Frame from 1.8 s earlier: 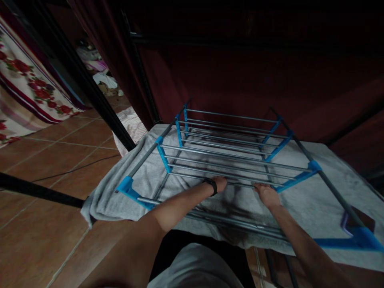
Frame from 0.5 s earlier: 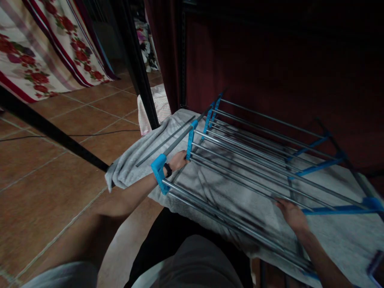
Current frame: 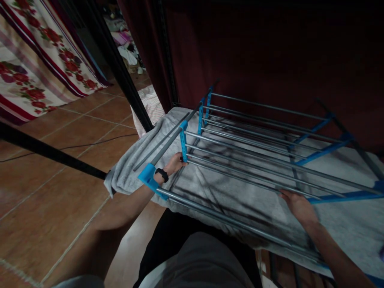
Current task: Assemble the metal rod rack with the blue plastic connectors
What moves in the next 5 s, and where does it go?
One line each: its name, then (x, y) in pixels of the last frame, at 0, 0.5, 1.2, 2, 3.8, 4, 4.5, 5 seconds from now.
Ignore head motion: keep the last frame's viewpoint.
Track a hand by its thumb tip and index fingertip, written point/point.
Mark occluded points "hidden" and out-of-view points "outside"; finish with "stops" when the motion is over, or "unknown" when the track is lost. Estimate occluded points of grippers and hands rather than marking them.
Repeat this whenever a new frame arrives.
metal rod rack with blue connectors: (247, 164) (246, 161) (245, 160) (245, 161) (241, 159) (240, 158) (245, 161) (247, 159)
left hand: (187, 164)/(187, 161) (189, 165)/(189, 161) (189, 165)/(189, 162) (190, 164)/(190, 162) (190, 158)/(185, 162) (192, 159)/(186, 163) (192, 160)/(186, 162) (193, 154)/(190, 145)

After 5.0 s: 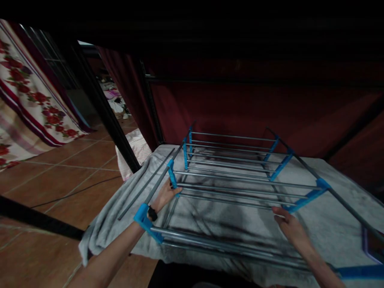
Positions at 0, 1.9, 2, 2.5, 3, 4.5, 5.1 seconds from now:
left hand: (182, 188)/(179, 180) (178, 172)/(179, 174) (178, 172)/(180, 175) (178, 171)/(179, 172) (179, 186)/(178, 176) (181, 179)/(180, 176) (181, 178)/(181, 176)
right hand: (277, 213)/(272, 208) (231, 179)/(225, 173) (231, 179)/(224, 174) (230, 178)/(223, 173) (213, 193)/(208, 184) (208, 188)/(209, 188) (207, 186)/(210, 189)

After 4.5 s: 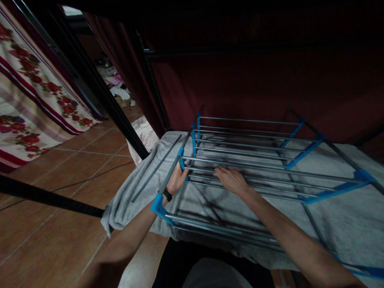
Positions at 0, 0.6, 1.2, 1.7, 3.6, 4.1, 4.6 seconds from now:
left hand: (188, 167)/(186, 163) (188, 166)/(188, 164) (187, 166)/(187, 165) (189, 165)/(187, 167) (182, 157)/(183, 155) (179, 164)/(179, 155) (187, 187)/(187, 183)
right hand: (215, 176)/(216, 175) (215, 174)/(218, 177) (215, 172)/(216, 178) (216, 173)/(217, 169) (232, 167)/(234, 167) (230, 178)/(224, 171) (222, 192)/(215, 189)

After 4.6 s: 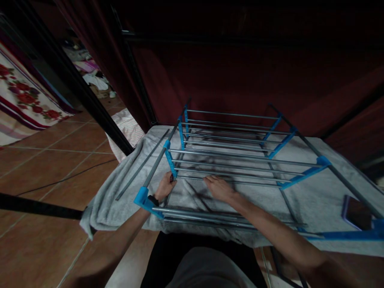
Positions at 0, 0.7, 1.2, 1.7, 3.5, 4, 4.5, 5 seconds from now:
right hand: (210, 184)/(203, 182) (207, 181)/(205, 180) (206, 181)/(205, 181) (205, 180)/(204, 181) (295, 184)/(299, 180) (291, 175)/(290, 179) (291, 175)/(289, 178) (258, 245)/(250, 238)

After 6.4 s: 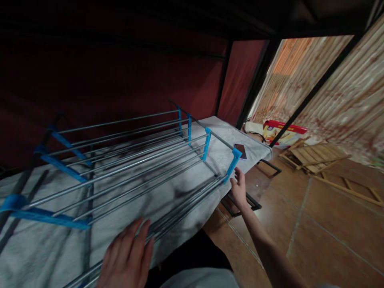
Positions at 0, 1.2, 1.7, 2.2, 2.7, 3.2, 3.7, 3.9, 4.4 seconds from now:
metal rod rack with blue connectors: (155, 166) (154, 167) (153, 168) (150, 174) (149, 172) (151, 171) (147, 174) stops
right hand: (231, 180)/(234, 170) (230, 164)/(230, 157) (233, 169)/(230, 161) (232, 170)/(229, 163) (234, 172)/(230, 162) (233, 173)/(229, 163) (229, 176)/(229, 165) (229, 176)/(229, 165) (227, 199)/(227, 197)

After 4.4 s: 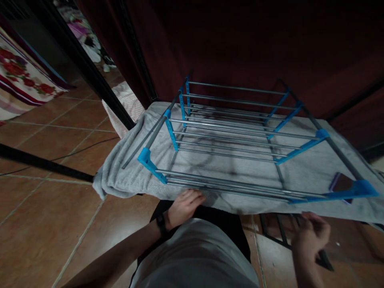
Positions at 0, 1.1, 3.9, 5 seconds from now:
left hand: (198, 203)/(205, 201) (167, 177)/(166, 176) (169, 182)/(170, 178) (168, 179)/(163, 184)
right hand: (292, 216)/(293, 215) (198, 186)/(195, 181) (193, 188)/(190, 185) (199, 187)/(203, 186)

